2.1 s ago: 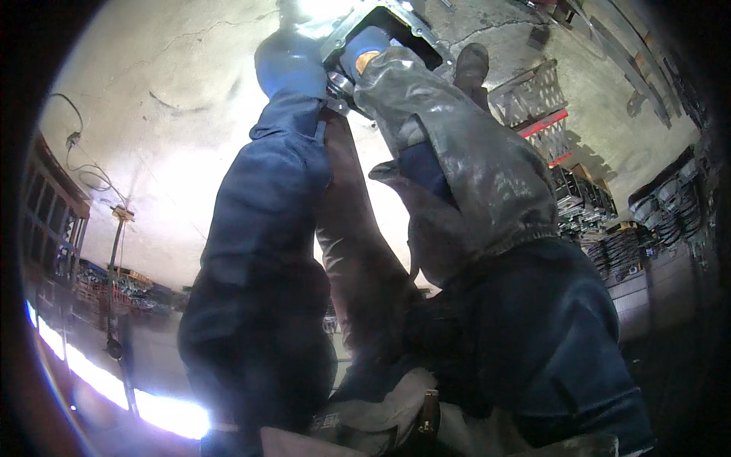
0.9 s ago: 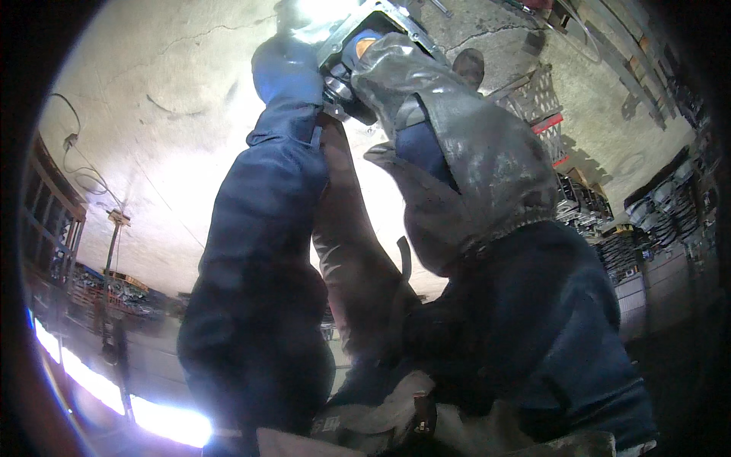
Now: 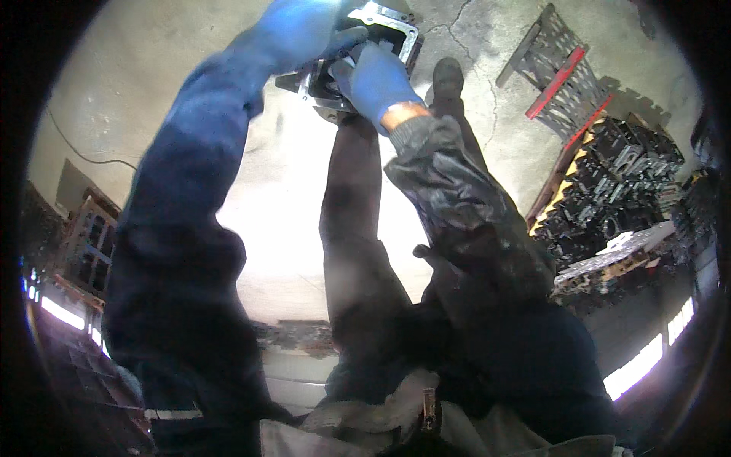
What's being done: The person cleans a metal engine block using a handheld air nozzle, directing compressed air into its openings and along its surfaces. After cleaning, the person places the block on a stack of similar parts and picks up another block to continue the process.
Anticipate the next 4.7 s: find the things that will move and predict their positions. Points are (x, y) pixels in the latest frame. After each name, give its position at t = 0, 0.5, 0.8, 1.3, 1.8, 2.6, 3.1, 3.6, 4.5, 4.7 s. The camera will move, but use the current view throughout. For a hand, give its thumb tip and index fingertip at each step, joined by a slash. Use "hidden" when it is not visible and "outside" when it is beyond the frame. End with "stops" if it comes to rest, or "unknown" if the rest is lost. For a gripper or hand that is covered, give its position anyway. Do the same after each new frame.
small gray scouring pad: (342, 72) (329, 69) (331, 56) (329, 58) (328, 59) (330, 61) (330, 72) (337, 77) (329, 70) (331, 70)
left hand: (352, 35)/(358, 9) (324, 33)/(302, 26) (310, 27)/(302, 22) (298, 19)/(302, 19) (294, 19)/(290, 26) (297, 19)/(297, 19) (300, 22)/(298, 25) (293, 18)/(296, 24) (296, 16)/(308, 18) (295, 17)/(305, 20)
right hand: (338, 70)/(349, 61) (338, 74)/(343, 67) (332, 53)/(339, 49) (331, 58)/(341, 59) (317, 59)/(323, 47) (331, 65)/(338, 57) (329, 61)/(333, 59) (331, 66)/(330, 62) (332, 64)/(332, 56) (337, 64)/(335, 58)

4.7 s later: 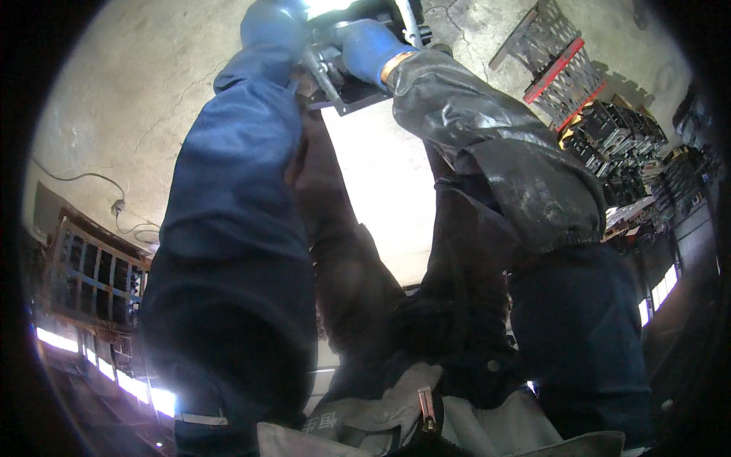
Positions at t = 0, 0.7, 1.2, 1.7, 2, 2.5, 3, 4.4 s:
metal engine block housing: (360, 48) (358, 49) (359, 44) (360, 37) (357, 39) (356, 40) (361, 37) (339, 32)
small gray scouring pad: (330, 54) (340, 51) (347, 49) (341, 46) (337, 44) (329, 41) (350, 60) hidden
left hand: outside outside/(297, 1) outside/(281, 4) outside/(282, 2) outside/(282, 4) outside/(285, 3) (286, 10)/(288, 4) (366, 83)/(349, 71)
right hand: (338, 47)/(335, 41) (329, 58)/(334, 52) (345, 48)/(358, 48) (345, 56)/(349, 50) (344, 50)/(344, 43) (328, 24)/(328, 23) (342, 63)/(355, 52) (367, 37)/(371, 35)

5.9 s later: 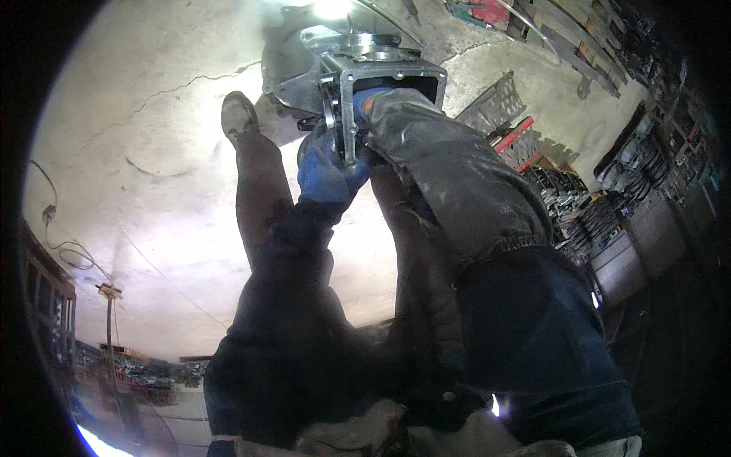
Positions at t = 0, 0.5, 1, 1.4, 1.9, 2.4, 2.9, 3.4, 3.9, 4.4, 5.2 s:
metal engine block housing: (360, 82) (362, 78) (369, 86) (372, 91) (367, 89) (371, 85) (369, 85) (386, 98) (377, 103) (394, 100) (353, 108)
small gray scouring pad: hidden hidden hidden hidden hidden hidden hidden (366, 118) (382, 123) (409, 102) (357, 126)
left hand: (372, 149)/(356, 132) (374, 155)/(359, 135) (376, 149)/(365, 132) (372, 151)/(360, 133) (376, 154)/(358, 136) (372, 153)/(358, 134) (370, 153)/(357, 133) (379, 79)/(380, 55) (359, 92)/(328, 82) (382, 95)/(355, 87) (303, 113)/(296, 92)
right hand: (352, 107)/(353, 105) (351, 110)/(351, 107) (351, 118)/(349, 113) (357, 109)/(357, 102) (352, 110)/(353, 99) (346, 103)/(348, 95) (349, 98)/(351, 92) (364, 120)/(368, 120) (379, 140)/(390, 128) (407, 111)/(411, 100) (355, 128)/(358, 123)

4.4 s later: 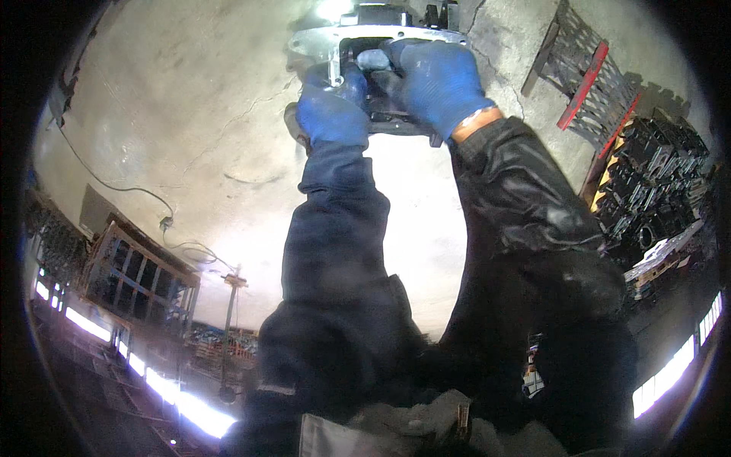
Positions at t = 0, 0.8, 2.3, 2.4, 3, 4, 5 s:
metal engine block housing: (379, 64) (350, 88) (342, 82) (342, 79) (341, 99) (332, 61) (348, 67)
small gray scouring pad: (375, 61) (328, 105) (355, 178) (358, 180) (373, 194) (319, 85) (328, 73)
left hand: (355, 65)/(334, 69) (294, 111)/(292, 95) (295, 71)/(302, 41) (295, 68)/(301, 38) (309, 116)/(296, 78) (294, 78)/(274, 48) (270, 67)/(272, 62)
right hand: (371, 70)/(382, 57) (319, 109)/(335, 102) (356, 183)/(351, 165) (361, 187)/(356, 168) (375, 197)/(376, 180) (323, 94)/(330, 83) (334, 78)/(323, 71)

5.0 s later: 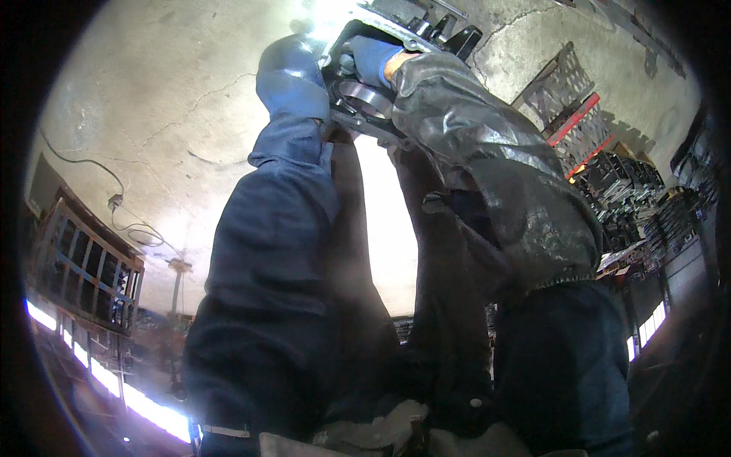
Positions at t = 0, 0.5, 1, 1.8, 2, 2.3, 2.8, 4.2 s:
metal engine block housing: (388, 69) (385, 69) (388, 68) (385, 44) (389, 47) (388, 49) (388, 69) (421, 38)
small gray scouring pad: (347, 63) hidden hidden hidden hidden (364, 90) hidden hidden
left hand: (303, 44)/(304, 38) (304, 47)/(303, 42) (305, 52)/(304, 44) (297, 41)/(305, 42) (299, 40)/(304, 41) (306, 38)/(301, 39) (369, 143)/(366, 128) (390, 126)/(381, 108)
right hand: (353, 71)/(340, 60) (354, 72)/(345, 65) (346, 70)/(341, 63) (348, 71)/(351, 63) (344, 68)/(350, 59) (363, 99)/(374, 67) (510, 25)/(513, 18) (480, 6)/outside

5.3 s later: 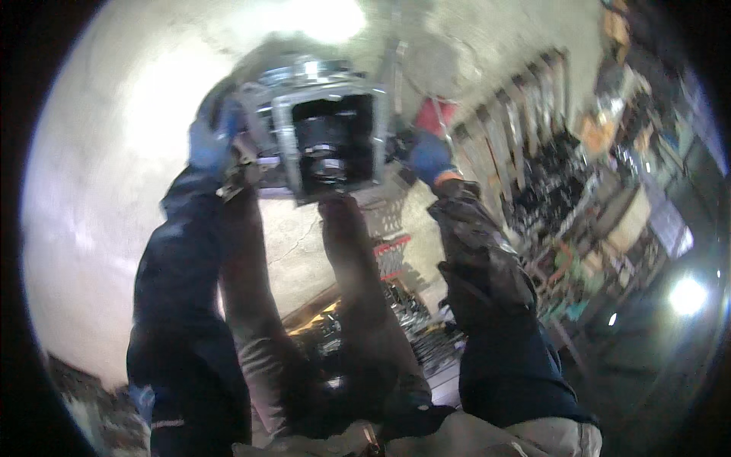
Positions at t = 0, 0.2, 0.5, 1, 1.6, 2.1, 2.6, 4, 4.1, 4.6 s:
teal air gun with long nozzle and hose: (401, 123) (401, 123) (401, 123) (399, 126) (494, 254) (488, 308) (491, 297) (461, 283) (459, 283) (476, 268)
left hand: (242, 109)/(243, 88) (289, 107)/(289, 75) (283, 95)/(278, 73) (282, 102)/(283, 82) (508, 247)/(485, 227) (477, 282)/(473, 264) (206, 385)/(211, 389) (249, 403)/(255, 409) (249, 404)/(257, 410) (246, 400)/(252, 405)
right hand: (392, 149)/(400, 143) (399, 170)/(406, 172) (399, 155)/(411, 148) (386, 133)/(389, 128) (476, 259)/(480, 242) (472, 329)/(467, 312) (472, 311)/(473, 297) (445, 298)/(452, 285) (443, 298)/(450, 285) (457, 287)/(463, 278)

